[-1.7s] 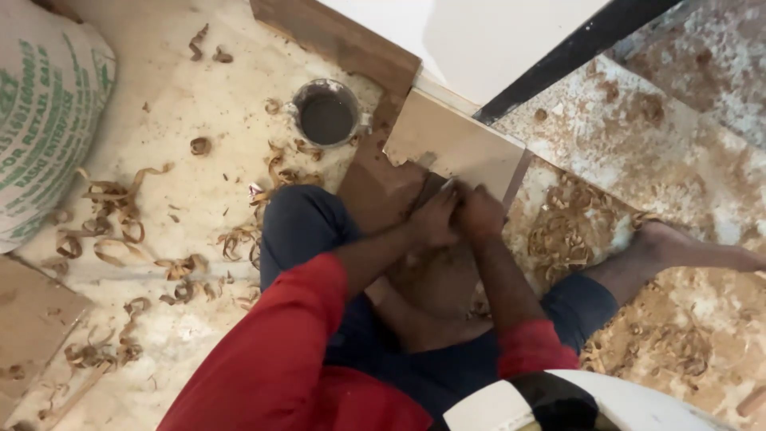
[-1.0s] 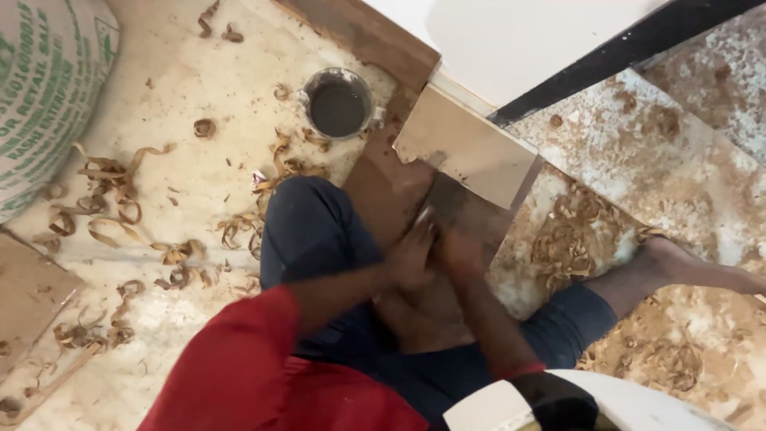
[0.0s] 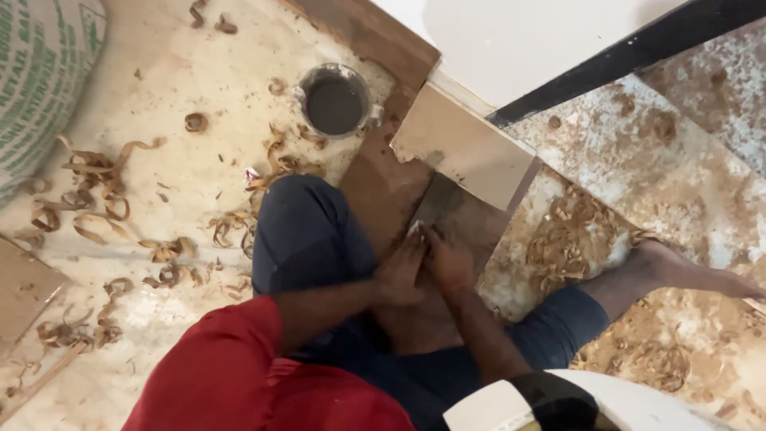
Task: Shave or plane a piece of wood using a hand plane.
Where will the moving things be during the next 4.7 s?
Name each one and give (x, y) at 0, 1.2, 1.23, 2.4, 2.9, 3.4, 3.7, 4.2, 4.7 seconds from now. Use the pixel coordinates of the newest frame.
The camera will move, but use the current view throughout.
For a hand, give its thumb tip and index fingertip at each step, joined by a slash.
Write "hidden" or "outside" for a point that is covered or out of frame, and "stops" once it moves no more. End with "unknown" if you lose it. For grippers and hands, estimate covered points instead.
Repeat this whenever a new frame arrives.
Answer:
metal plane blade: (421, 239) (450, 197) (450, 194) (425, 238) (425, 242) (419, 243) (438, 211) (431, 210) (441, 206)
left hand: (429, 273)/(428, 224) (447, 240)/(453, 191) (448, 234)/(454, 187) (430, 279)/(432, 223) (426, 285)/(428, 231) (423, 283)/(426, 230) (438, 253)/(440, 204) (428, 254)/(432, 208) (428, 242)/(434, 202)
right hand: (434, 234)/(432, 215) (453, 202)/(452, 183) (454, 199)/(453, 180) (434, 237)/(433, 216) (434, 245)/(431, 225) (430, 245)/(431, 228) (437, 225)/(441, 206) (437, 224)/(435, 209) (444, 211)/(453, 195)

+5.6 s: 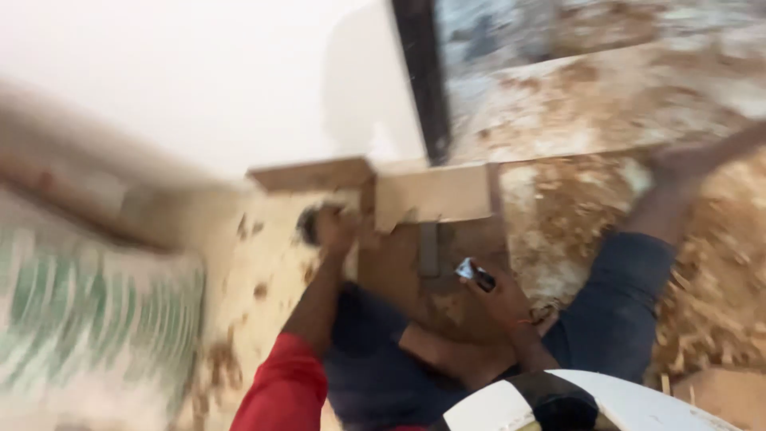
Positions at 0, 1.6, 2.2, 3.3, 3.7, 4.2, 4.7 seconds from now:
metal plane blade: (475, 275) (445, 288) (437, 292) (435, 288) (448, 290) stops
left hand: (361, 230)/(351, 227) (403, 291)/(412, 273) (429, 261)/(435, 246) (430, 254)/(434, 241) (431, 253)/(439, 233) stops
right hand: (462, 279)/(467, 262) (446, 261)/(430, 280) (446, 276)/(428, 288) (446, 271)/(429, 280) (459, 269)/(439, 290) stops

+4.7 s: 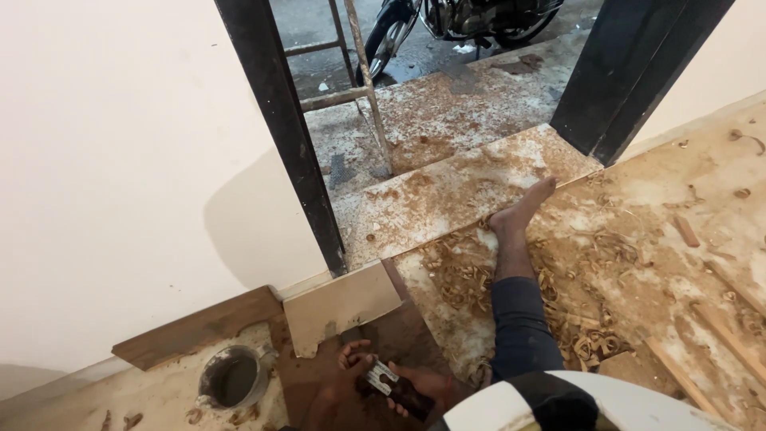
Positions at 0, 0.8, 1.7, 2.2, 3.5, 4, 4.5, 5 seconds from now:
metal plane blade: (396, 388) (397, 387) (395, 393) (397, 392) (378, 358) (369, 360) (359, 354) (368, 369)
left hand: (368, 357)/(367, 343) (367, 360)/(367, 342) (363, 377)/(366, 354) (361, 380)/(363, 355) (402, 389)/(378, 357) (402, 383)/(374, 356) (392, 386)/(362, 354) (400, 399)/(373, 364)
right hand: (391, 364)/(382, 391) (393, 361)/(385, 389) (397, 358)/(385, 386) (397, 367)/(386, 394) (376, 360)/(372, 350) (369, 361)/(362, 353) (360, 357)/(355, 349) (375, 373)/(362, 361)

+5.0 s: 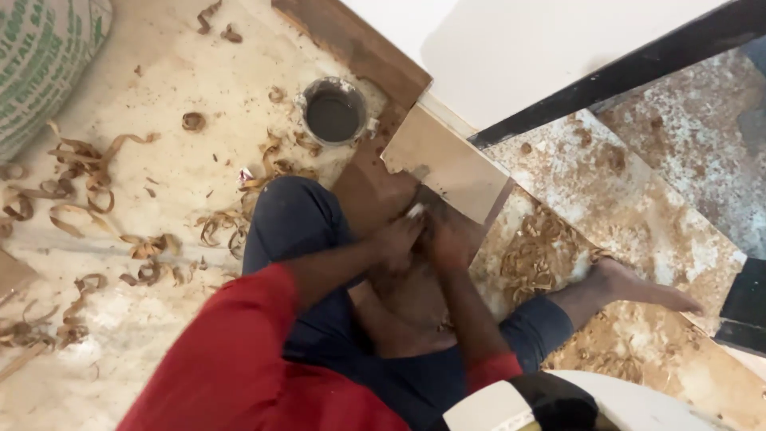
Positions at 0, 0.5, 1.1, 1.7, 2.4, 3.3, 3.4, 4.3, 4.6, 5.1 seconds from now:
metal plane blade: (420, 221) (422, 226) (422, 230) (433, 213) (447, 216) (441, 225) (438, 233) (431, 231) (427, 246) (433, 231)
left hand: (411, 260)/(422, 219) (412, 265)/(425, 224) (408, 280)/(424, 234) (425, 259)/(434, 212) (437, 252)/(446, 213) (435, 257)/(444, 219) (430, 272)/(436, 234) (419, 272)/(433, 229) (419, 289)/(431, 239) (424, 272)/(437, 227)
right hand: (426, 234)/(427, 214) (427, 234)/(431, 219) (435, 238)/(432, 216) (439, 223)/(437, 203) (452, 225)/(453, 209) (447, 228)/(450, 213) (440, 246)/(444, 228) (438, 243)/(440, 225) (435, 254)/(438, 235) (439, 242)/(441, 221)

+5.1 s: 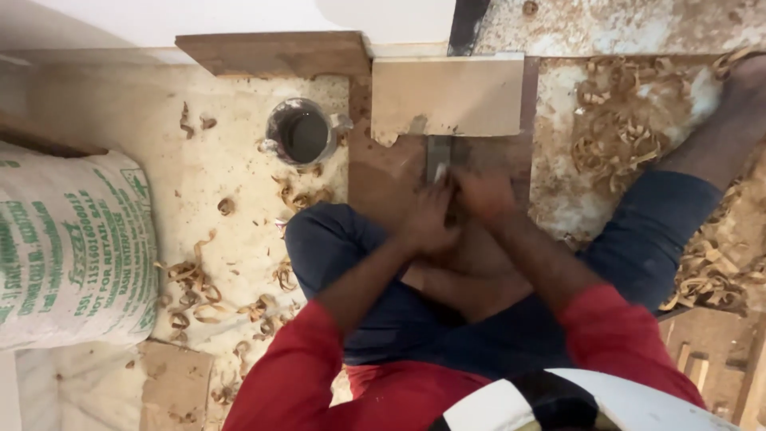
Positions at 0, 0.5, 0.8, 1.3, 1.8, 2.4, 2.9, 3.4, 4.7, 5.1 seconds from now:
metal plane blade: (446, 186) (439, 182) (435, 208) (433, 208) (432, 205) (427, 200) (428, 200) (432, 197) (443, 177) (446, 173)
left hand: (457, 229)/(449, 179) (451, 226)/(442, 178) (447, 245)/(439, 193) (445, 245)/(435, 194) (436, 236)/(431, 191) (438, 240)/(426, 192) (445, 237)/(427, 183) (446, 234)/(434, 186) (451, 219)/(442, 169) (455, 213)/(445, 158)
right hand: (457, 193)/(451, 171) (450, 193)/(443, 177) (450, 202)/(440, 187) (445, 210)/(436, 186) (440, 210)/(434, 186) (435, 199)/(427, 178) (439, 198)/(431, 177) (442, 203)/(436, 176) (452, 183)/(449, 164) (453, 175)/(452, 160)

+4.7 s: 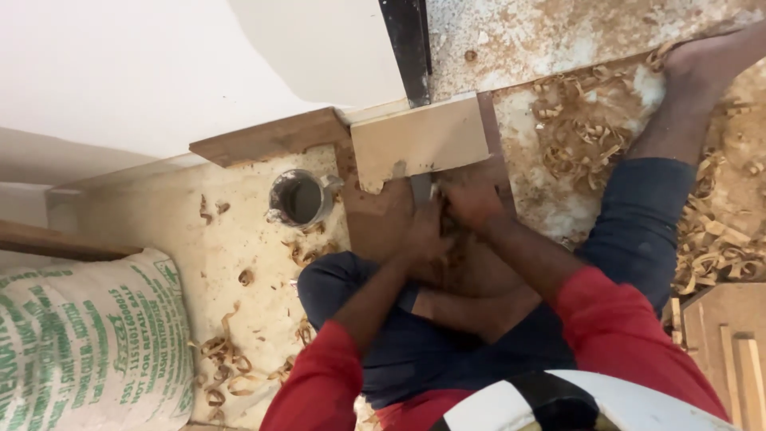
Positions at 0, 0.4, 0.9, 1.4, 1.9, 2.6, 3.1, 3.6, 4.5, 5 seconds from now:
metal plane blade: (440, 204) (443, 200) (441, 192) (439, 185) (439, 188) (442, 220) (440, 224) (444, 223) (454, 203) (460, 232)
left hand: (458, 242)/(439, 196) (460, 235)/(440, 185) (457, 225)/(441, 182) (453, 220)/(440, 182) (456, 218)/(439, 182) (472, 247)/(440, 202) (470, 251)/(441, 214) (481, 269)/(447, 215) (484, 252)/(463, 198) (480, 262)/(458, 209)
right hand: (449, 207)/(442, 191) (450, 200)/(446, 186) (448, 195)/(443, 179) (446, 190)/(441, 176) (447, 189)/(442, 176) (451, 216)/(435, 198) (449, 219)/(436, 208) (455, 219)/(444, 206) (474, 211)/(470, 196) (462, 226)/(452, 213)

